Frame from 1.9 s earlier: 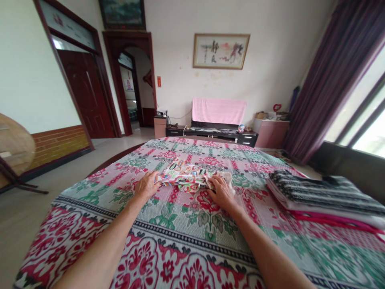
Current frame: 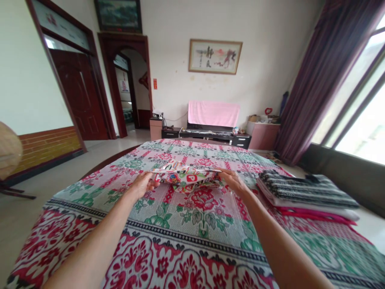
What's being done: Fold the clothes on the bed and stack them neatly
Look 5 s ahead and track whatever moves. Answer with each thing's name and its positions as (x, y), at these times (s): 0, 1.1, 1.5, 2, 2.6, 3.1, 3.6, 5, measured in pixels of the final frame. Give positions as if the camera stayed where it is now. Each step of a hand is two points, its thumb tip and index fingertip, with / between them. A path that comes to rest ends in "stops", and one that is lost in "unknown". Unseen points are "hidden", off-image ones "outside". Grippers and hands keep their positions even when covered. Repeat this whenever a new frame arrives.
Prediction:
white child's shirt with colorful cartoon print: (188, 176) (190, 194) (197, 203) (192, 132) (191, 171) (190, 172) (192, 173) (194, 177)
right hand: (221, 174)/(213, 173) (228, 209)/(224, 210) (247, 204)/(244, 206) (231, 116)/(229, 115) (222, 183)/(218, 181) (220, 192)/(217, 180) (230, 175)/(227, 168) (218, 170)/(217, 168)

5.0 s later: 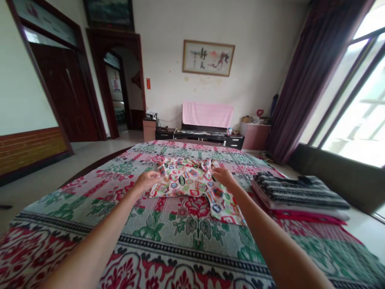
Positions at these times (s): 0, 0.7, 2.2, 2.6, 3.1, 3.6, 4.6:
white child's shirt with colorful cartoon print: (188, 181) (193, 182) (191, 179) (191, 178) (191, 179) (192, 179) (192, 199)
left hand: (160, 179)/(158, 176) (157, 189)/(158, 190) (153, 185)/(157, 182) (154, 184)/(156, 182) (153, 185)/(156, 183) (154, 184)/(155, 183) (159, 190)/(161, 192)
right hand: (213, 174)/(212, 171) (231, 195)/(229, 196) (226, 209)/(220, 201) (227, 195)/(225, 198) (229, 199)/(227, 198) (234, 200)/(230, 201) (228, 194)/(224, 195)

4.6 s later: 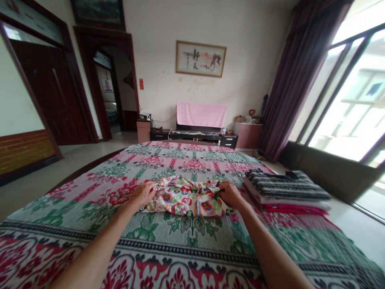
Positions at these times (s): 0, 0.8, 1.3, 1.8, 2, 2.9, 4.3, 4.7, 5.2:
white child's shirt with colorful cartoon print: (186, 197) (183, 183) (189, 136) (182, 169) (184, 170) (182, 179) (182, 183) stops
left hand: (153, 190)/(155, 192) (153, 164)/(152, 166) (152, 137)/(151, 136) (149, 179)/(151, 177) (147, 178)/(148, 176) unknown
right hand: (222, 192)/(218, 193) (214, 164)/(215, 165) (226, 134)/(223, 130) (216, 188)/(213, 187) (218, 188)/(215, 189) (215, 205)/(213, 206) (214, 174)/(213, 175) (220, 178)/(218, 177) (212, 200)/(210, 199)

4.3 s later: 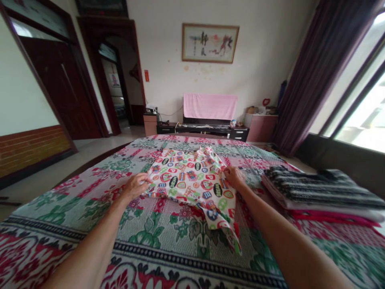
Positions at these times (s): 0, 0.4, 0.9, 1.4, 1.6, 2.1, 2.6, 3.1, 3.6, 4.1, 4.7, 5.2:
white child's shirt with colorful cartoon print: (189, 180) (191, 178) (190, 180) (189, 180) (190, 181) (191, 181) (191, 183) (193, 184) (194, 187) (191, 183) stops
left hand: (145, 185)/(150, 183) (144, 186)/(150, 182) (151, 190)/(157, 188) (176, 201)/(180, 204) (172, 205)/(176, 207) (211, 230)/(212, 220) (200, 235)/(202, 239) (209, 236)/(199, 236) (231, 262)/(237, 261) (164, 191)/(161, 181) (163, 196)/(159, 182) (145, 199)/(152, 195)
right hand: (226, 171)/(225, 171) (233, 176)/(230, 174) (225, 201)/(222, 200) (231, 203)/(223, 202) (235, 204)/(224, 202) (235, 203)/(227, 203) (235, 202)/(227, 202) (236, 200)/(227, 200) (239, 197)/(231, 195) (228, 202)/(223, 201) (234, 216)/(224, 215) (238, 252)/(224, 237)

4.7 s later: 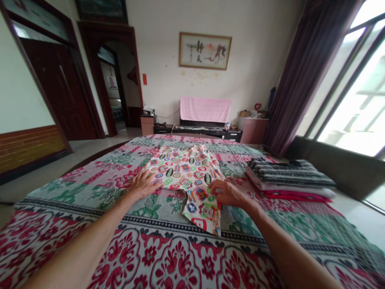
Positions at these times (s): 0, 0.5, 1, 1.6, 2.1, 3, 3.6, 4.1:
white child's shirt with colorful cartoon print: (185, 172) (185, 172) (185, 171) (184, 170) (184, 162) stops
left hand: (161, 183)/(157, 173) (145, 185)/(151, 183) (139, 180)/(145, 179) (140, 178)/(147, 176) (152, 160)/(148, 157) (147, 164)/(150, 162) stops
right hand: (220, 196)/(212, 196) (221, 221)/(211, 211) (218, 212)/(215, 216) (217, 198)/(214, 203) (214, 158)/(213, 161) (216, 175)/(216, 170) (216, 176)/(223, 181) (217, 175)/(219, 173)

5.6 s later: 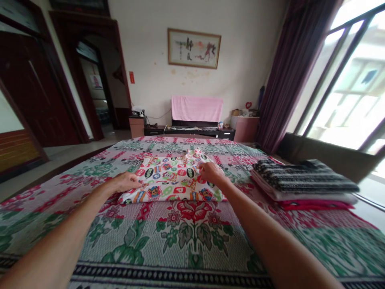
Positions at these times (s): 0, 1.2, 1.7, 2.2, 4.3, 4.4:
white child's shirt with colorful cartoon print: (174, 180) (172, 178) (176, 178) (177, 178) (179, 199) (179, 197)
left hand: (143, 185)/(134, 188) (139, 184)/(134, 183) (141, 202)/(147, 200) (137, 199)/(141, 200) (148, 171)/(147, 168) (145, 172)/(145, 169)
right hand: (204, 171)/(200, 171) (196, 173)/(196, 175) (212, 203)/(206, 198) (213, 194)/(208, 198) (203, 159)/(203, 157) (205, 160)/(204, 159)

